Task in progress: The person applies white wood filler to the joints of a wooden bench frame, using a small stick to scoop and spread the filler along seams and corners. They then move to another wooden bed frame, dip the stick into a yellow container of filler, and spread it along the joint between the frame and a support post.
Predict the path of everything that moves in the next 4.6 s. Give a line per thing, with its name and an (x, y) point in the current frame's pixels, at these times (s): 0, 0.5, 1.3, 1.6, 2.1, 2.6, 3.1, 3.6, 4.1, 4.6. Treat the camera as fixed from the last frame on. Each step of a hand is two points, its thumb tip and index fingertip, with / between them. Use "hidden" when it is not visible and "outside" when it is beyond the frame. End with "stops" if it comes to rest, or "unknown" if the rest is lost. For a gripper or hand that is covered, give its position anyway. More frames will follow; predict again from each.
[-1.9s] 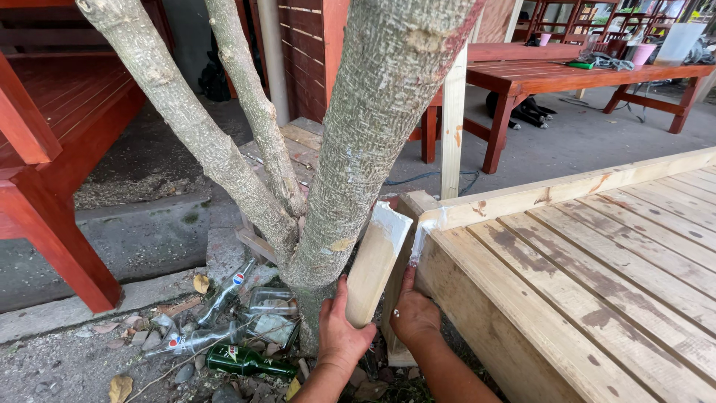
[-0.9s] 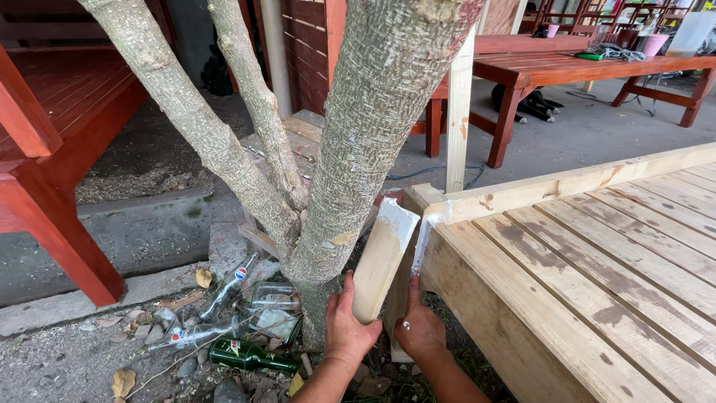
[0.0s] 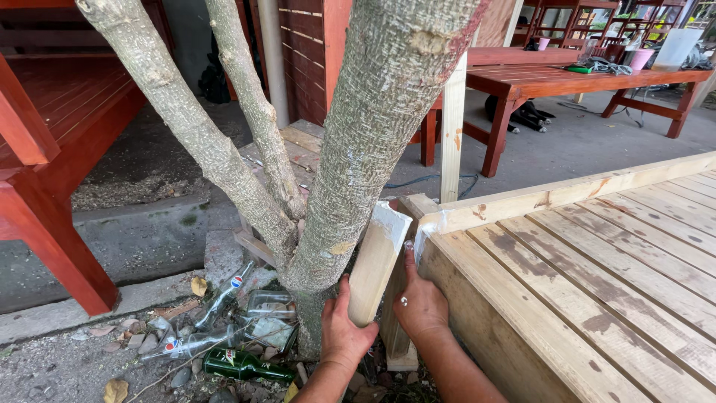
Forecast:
wooden stick with white filler on its tip: (373, 271) (375, 273) (373, 288) (375, 291) (378, 292) (364, 291) (369, 292) (366, 284) stops
left hand: (374, 325)/(341, 274) (376, 329)/(344, 277) (367, 339)/(343, 287) (362, 344)/(344, 287) (364, 350)/(347, 292) (359, 345)/(335, 293) (361, 347)/(337, 291) (360, 340)/(334, 286) stops
right hand: (404, 296)/(413, 245) (402, 309)/(420, 264) (418, 267)/(410, 249) (426, 259)/(422, 243) (424, 253)/(417, 239) (428, 288)/(424, 268) (406, 305)/(423, 265) (405, 315)/(424, 272) (398, 316)/(423, 269) (401, 336)/(419, 290)

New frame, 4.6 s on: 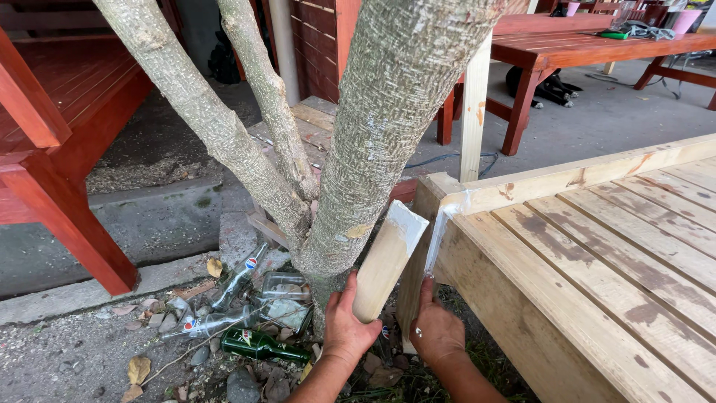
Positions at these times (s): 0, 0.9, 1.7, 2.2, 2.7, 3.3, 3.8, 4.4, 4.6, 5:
right hand: (418, 319)/(436, 273) (413, 293)/(441, 246) (408, 323)/(433, 277) (412, 333)/(429, 291) (414, 326)/(428, 282) (432, 325)/(435, 289) (418, 297)/(422, 274) (421, 309)/(435, 256) (428, 326)/(431, 283) (438, 366)/(429, 337)

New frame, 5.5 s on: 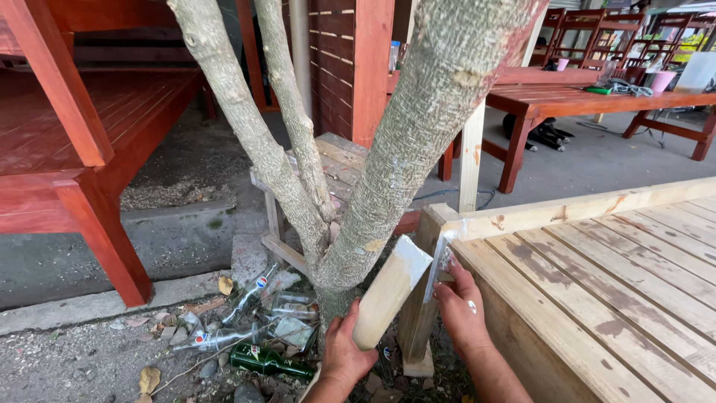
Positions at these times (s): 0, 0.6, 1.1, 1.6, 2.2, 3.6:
right hand: (437, 288)/(443, 258) (440, 286)/(435, 256) (450, 297)/(454, 271) (434, 294)/(455, 245) (422, 323)/(444, 278) (452, 290)/(445, 259)

